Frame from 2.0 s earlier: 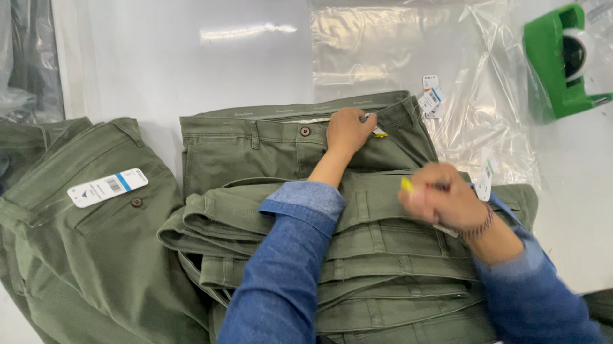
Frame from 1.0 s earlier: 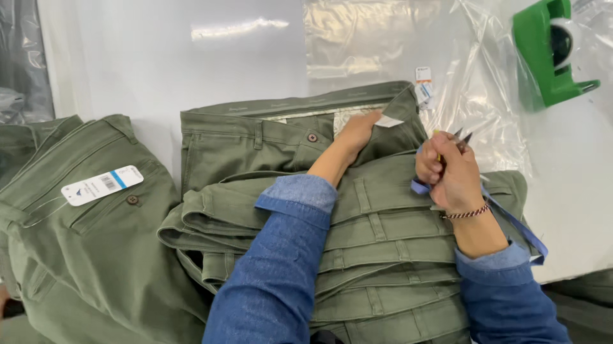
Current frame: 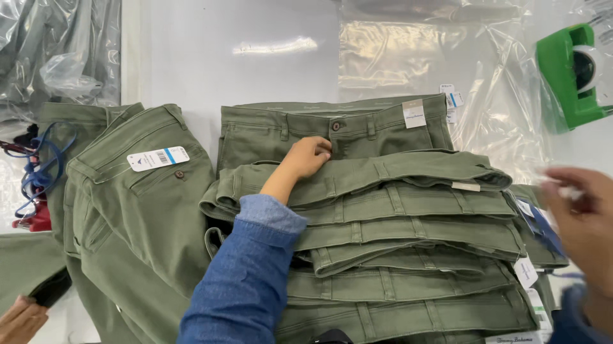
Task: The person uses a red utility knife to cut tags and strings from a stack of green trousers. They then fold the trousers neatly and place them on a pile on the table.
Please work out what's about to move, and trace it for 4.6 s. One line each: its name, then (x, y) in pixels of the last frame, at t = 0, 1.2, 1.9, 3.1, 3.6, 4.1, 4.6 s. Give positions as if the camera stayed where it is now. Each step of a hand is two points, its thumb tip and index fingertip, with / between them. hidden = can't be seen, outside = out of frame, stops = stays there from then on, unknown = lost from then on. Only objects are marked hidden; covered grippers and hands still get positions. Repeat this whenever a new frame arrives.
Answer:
red thread snips with blue ribbon: hidden hidden (475, 285) (351, 143) (348, 150) (350, 135) (442, 128)
olive green trousers: (335, 137) (336, 131) (363, 235) (364, 212) stops
bright green string: hidden hidden (321, 171) hidden (336, 155) (338, 140) hidden
left hand: (330, 161)/(332, 152) (315, 128)/(315, 109) (333, 282)/(375, 264) (330, 160)/(320, 160) (324, 157)/(323, 158) (317, 137)/(314, 139) (405, 107)/(401, 109)

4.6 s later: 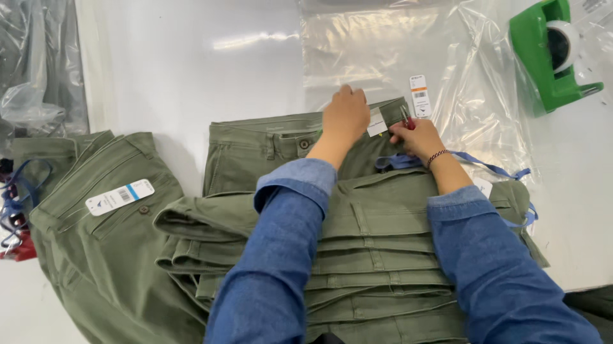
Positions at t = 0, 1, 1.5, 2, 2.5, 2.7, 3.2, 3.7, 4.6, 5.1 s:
red thread snips with blue ribbon: (408, 121) (389, 137) (428, 128) (435, 119) (441, 111) (443, 108) (401, 133) (392, 143) (526, 170) (576, 192)
olive green trousers: (311, 155) (310, 155) (310, 152) (313, 148) (318, 181) (318, 208) (274, 210) stops
olive green trousers: hidden hidden hidden hidden (309, 150) (309, 150) (309, 150) (308, 139) (313, 138) (313, 214)
yellow string: (381, 135) (395, 126) (401, 121) hidden hidden hidden hidden hidden hidden hidden
left hand: (362, 106)/(359, 109) (378, 121)/(375, 131) (390, 89)/(376, 81) (309, 129)/(306, 116) (338, 192)/(368, 182) (341, 224)/(375, 211) (370, 109)/(374, 105) (382, 119)/(376, 136) (344, 145)/(334, 120) (328, 240)/(334, 229)
right hand: (393, 134)/(391, 134) (378, 142)/(381, 140) (406, 124)/(405, 123) unknown

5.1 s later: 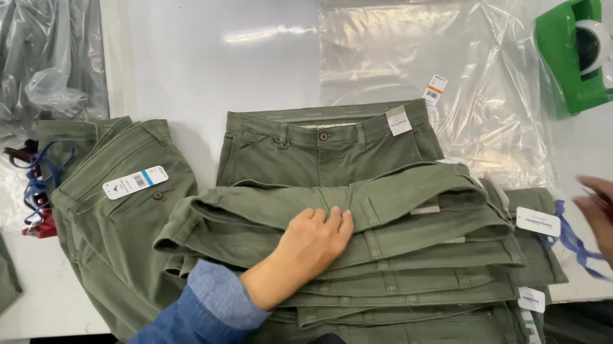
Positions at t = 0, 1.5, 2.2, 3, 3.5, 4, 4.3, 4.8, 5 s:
red thread snips with blue ribbon: (601, 199) (332, 137) (334, 138) (333, 133) (296, 143) (295, 148) (288, 146) stops
olive green trousers: (330, 205) (317, 164) stops
left hand: (341, 233)/(348, 224) (316, 163)/(317, 153) (314, 158)/(314, 162) (252, 113)/(253, 113) (270, 142)/(266, 142) (277, 146)/(276, 149) (276, 135)/(275, 134) (272, 128)/(272, 127) (272, 124)/(271, 123)
right hand: (582, 206)/(584, 182) (332, 154)/(330, 138) (332, 155)/(333, 142) (325, 142)/(329, 138) (299, 156)/(298, 143) (294, 160)/(292, 151) (284, 158)/(282, 149) (292, 151)/(293, 141) (286, 153)/(287, 144)

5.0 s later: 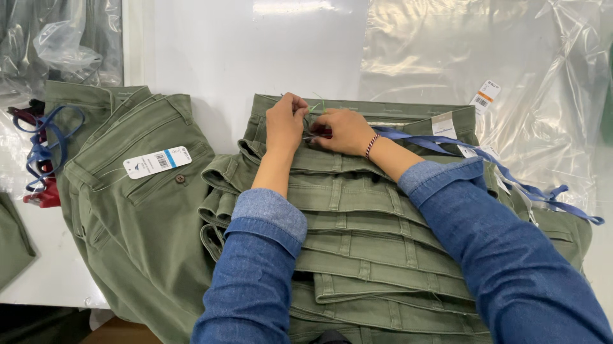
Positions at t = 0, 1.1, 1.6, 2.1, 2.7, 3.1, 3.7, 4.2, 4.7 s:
red thread snips with blue ribbon: (321, 135) outside outside stops
olive green trousers: (345, 195) (345, 195) (345, 195) (366, 169) hidden hidden hidden hidden hidden
olive green trousers: hidden hidden hidden (394, 343) outside (474, 330) outside outside outside
left hand: (305, 112)/(303, 111) outside outside unknown
right hand: (315, 146)/(316, 136) (609, 231)/outside outside (592, 325)/(568, 332) outside (462, 247)/(465, 225) (471, 287)/(462, 278) (486, 300)/(485, 290) (447, 319)/(450, 312)

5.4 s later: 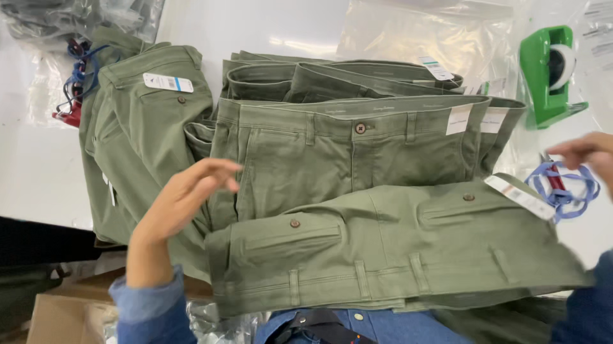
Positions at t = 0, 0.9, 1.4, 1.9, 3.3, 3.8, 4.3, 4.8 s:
olive green trousers: (354, 153) (364, 159) (370, 155) (367, 151) (345, 228) stops
left hand: (219, 186)/(248, 178) (351, 153)/(357, 133) (351, 135)/(361, 109) (348, 127)/(355, 104) (330, 155)/(343, 134) (332, 149)/(346, 130) (324, 142)/(340, 126) (334, 166)/(336, 159)

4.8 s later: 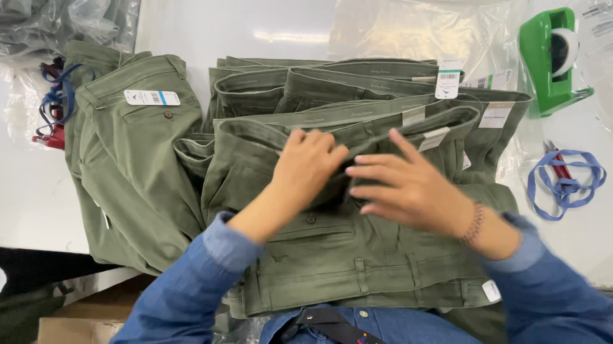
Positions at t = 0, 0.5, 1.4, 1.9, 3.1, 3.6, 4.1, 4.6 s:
olive green trousers: (345, 167) (347, 235) (347, 228) stops
olive green trousers: (340, 119) (331, 163) (336, 157) (337, 158) (345, 218) (334, 214) (321, 211) (321, 211)
left hand: (335, 174)/(337, 167) (344, 306)/(345, 286) (341, 167)/(361, 158) (334, 169)/(361, 170) (345, 243)/(369, 224) (340, 230)/(333, 233) (294, 163)/(303, 147) (289, 150)/(299, 137)
right hand: (360, 212)/(357, 197) (339, 152)/(337, 144) (364, 150)/(362, 152) (363, 143)/(361, 148) (390, 214)/(389, 208) (313, 144)/(315, 146) (307, 153)/(309, 150) (316, 176)/(308, 173)

